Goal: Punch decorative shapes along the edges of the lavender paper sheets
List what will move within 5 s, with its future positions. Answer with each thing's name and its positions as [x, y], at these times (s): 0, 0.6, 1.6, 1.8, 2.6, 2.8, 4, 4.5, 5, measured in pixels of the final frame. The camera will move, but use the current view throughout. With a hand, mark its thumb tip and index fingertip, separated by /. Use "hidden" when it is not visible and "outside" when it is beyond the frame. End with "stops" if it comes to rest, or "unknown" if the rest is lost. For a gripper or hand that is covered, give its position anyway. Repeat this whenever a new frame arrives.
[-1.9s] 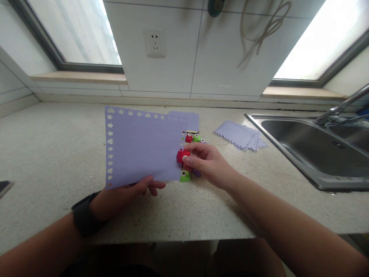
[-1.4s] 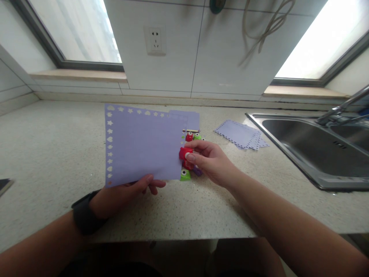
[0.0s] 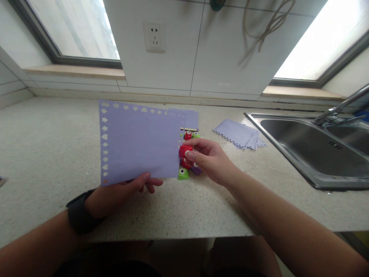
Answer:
right hand: [184, 154]/[183, 148] [184, 156]/[182, 148] [181, 159]/[181, 151] [181, 158]/[181, 151] [181, 159]/[181, 152] [181, 159]/[181, 153] [180, 159]/[182, 152] [180, 161]/[182, 154] [179, 166]/[181, 155]

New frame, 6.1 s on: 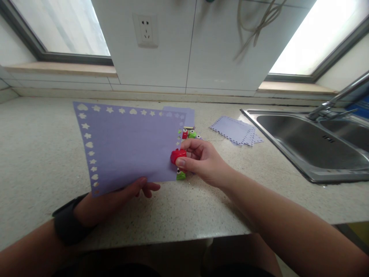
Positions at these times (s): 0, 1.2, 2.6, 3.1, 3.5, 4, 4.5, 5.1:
lavender paper sheet with punched border: [133, 148] [133, 147] [134, 149] [134, 150] [135, 152] [141, 159] [136, 152] [126, 140]
red craft punch: [178, 157] [179, 158] [179, 160] [180, 160] [182, 161] [185, 164] [182, 155] [196, 137]
left hand: [146, 180]/[152, 188] [145, 181]/[151, 189] [147, 183]/[153, 191] [146, 183]/[152, 192] [147, 185]/[153, 191] [150, 187]/[156, 190] [148, 176]/[157, 185] [142, 161]/[152, 175]
right hand: [174, 164]/[181, 154] [174, 168]/[180, 155] [175, 170]/[182, 156] [174, 171]/[184, 156] [175, 175]/[187, 158] [176, 180]/[189, 162] [177, 158]/[182, 153] [190, 138]/[192, 138]

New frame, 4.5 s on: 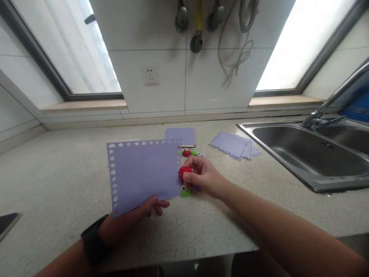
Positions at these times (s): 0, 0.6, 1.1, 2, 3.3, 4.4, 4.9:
lavender paper sheet with punched border: [145, 174] [138, 164] [140, 164] [165, 149] [166, 154] [145, 141] [144, 141]
red craft punch: [185, 174] [197, 156] [197, 160] hidden hidden hidden hidden
left hand: [157, 196]/[165, 204] [151, 182]/[160, 194] [152, 182]/[159, 197] [179, 166]/[185, 181] [158, 176]/[160, 179] [149, 158]/[144, 172] [148, 158]/[146, 170]
right hand: [181, 177]/[185, 172] [191, 157]/[193, 156] [190, 163]/[193, 165] [198, 154]/[191, 161] [191, 159]/[194, 165] [179, 175]/[168, 169] [179, 172]/[168, 168]

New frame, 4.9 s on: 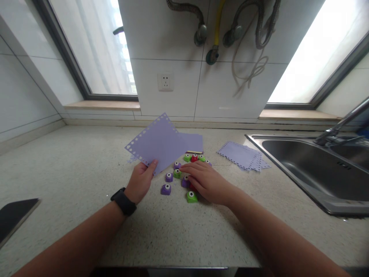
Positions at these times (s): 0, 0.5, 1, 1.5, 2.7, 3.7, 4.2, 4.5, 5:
lavender paper sheet with punched border: [157, 144] [156, 143] [157, 145] [165, 149] [164, 168] [168, 168] [166, 170] [164, 166] [160, 159]
green craft punch: [178, 174] [178, 174] [184, 173] [211, 144] [212, 163] [216, 163] [212, 162] [210, 163] [207, 164]
left hand: [160, 161]/[156, 172] [159, 160]/[155, 170] [160, 159]/[160, 167] [163, 162]/[163, 170] [163, 167]/[158, 184] [167, 167]/[162, 180] [164, 174]/[161, 178] unknown
right hand: [189, 177]/[178, 172] [187, 172]/[178, 174] [190, 174]/[186, 173] [211, 147]/[214, 144] [199, 179]/[202, 162] [201, 178]/[205, 164] [199, 174]/[199, 160] [199, 168]/[196, 163] [199, 166]/[195, 162]

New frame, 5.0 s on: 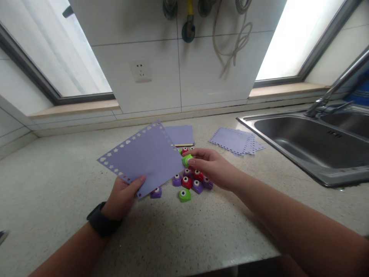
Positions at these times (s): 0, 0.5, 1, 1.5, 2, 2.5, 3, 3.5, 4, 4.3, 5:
lavender paper sheet with punched border: [144, 160] [149, 162] [152, 164] [152, 164] [153, 166] [154, 167] [154, 167] [154, 167] [154, 167] stops
green craft punch: [188, 161] [186, 162] [185, 161] [187, 160] [189, 165] [190, 168] [190, 167] [190, 167] [190, 168] stops
left hand: [146, 173]/[147, 166] [148, 178]/[150, 175] [149, 179]/[148, 174] [149, 179]/[150, 173] [152, 183]/[150, 181] [151, 182]/[150, 181] [152, 183]/[149, 185] [152, 183]/[149, 187] [152, 184]/[149, 185] [152, 183]/[152, 181] [152, 184]/[153, 180]
right hand: [185, 162]/[182, 157] [184, 164]/[183, 161] [186, 160]/[183, 158] [186, 161]/[185, 157] [187, 169]/[185, 161] [188, 170]/[186, 166] [188, 169]/[186, 165] [188, 169]/[186, 166] [187, 170]/[185, 167] [186, 171]/[185, 170] [186, 173]/[187, 174]

